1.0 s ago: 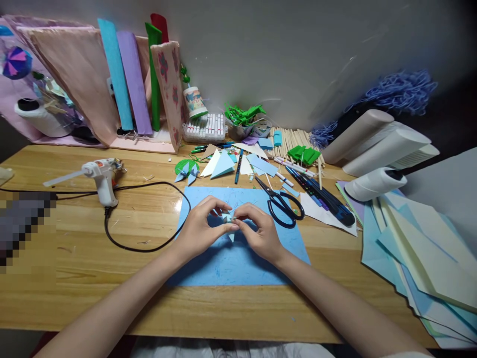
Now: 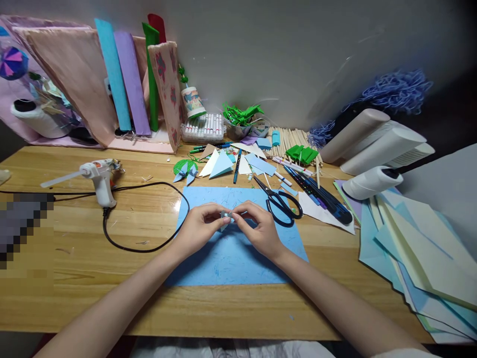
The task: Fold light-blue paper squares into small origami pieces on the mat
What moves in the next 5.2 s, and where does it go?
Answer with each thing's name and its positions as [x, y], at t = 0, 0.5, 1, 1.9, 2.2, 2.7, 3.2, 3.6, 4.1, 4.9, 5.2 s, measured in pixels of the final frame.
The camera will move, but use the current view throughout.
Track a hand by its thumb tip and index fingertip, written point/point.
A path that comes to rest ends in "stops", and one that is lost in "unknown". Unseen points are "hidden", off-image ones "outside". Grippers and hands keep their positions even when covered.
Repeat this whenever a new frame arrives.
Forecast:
small light-blue origami piece: [226, 218] [227, 219] [227, 218] [228, 219] [228, 216] [230, 215] [230, 217] [230, 212] [195, 167] [165, 172] [165, 172]
light-blue paper triangle: [221, 165] [221, 165] [221, 165] [221, 165] [221, 165] [221, 165] [221, 165] [221, 165] [220, 166] [218, 166] [229, 184]
left hand: [231, 219]/[233, 217] [234, 219]/[231, 225] [232, 219]/[230, 224] [233, 216]/[230, 221] [231, 215]/[231, 218] [231, 216]/[232, 216] [235, 222]/[236, 216] [229, 215]/[230, 202] [211, 214]/[220, 218] [211, 203]/[217, 207] [217, 199]/[215, 190]
right hand: [235, 216]/[231, 218] [235, 217]/[233, 216] [237, 222]/[233, 223] [238, 224]/[231, 223] [237, 219]/[235, 220] [237, 215]/[235, 216] [240, 213]/[238, 219] [240, 209]/[239, 213] [192, 164]/[190, 165] [225, 163]/[227, 158] [242, 182]/[236, 181]

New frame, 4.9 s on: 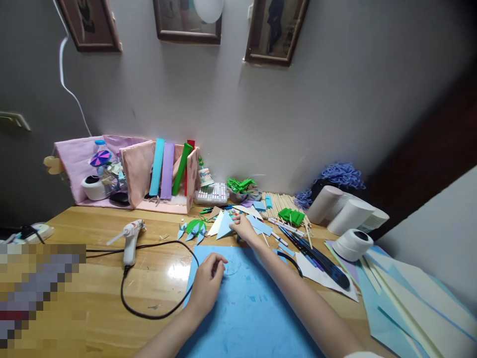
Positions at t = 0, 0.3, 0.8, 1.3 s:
light-blue paper triangle: [226, 226] [239, 243] [244, 272] [246, 271]
left hand: [224, 261]/[228, 265] [229, 257]/[225, 249] [243, 275]/[241, 280] [244, 280]/[245, 288]
right hand: [232, 223]/[233, 220] [248, 242]/[243, 241] [244, 284]/[243, 274] [247, 281]/[248, 285]

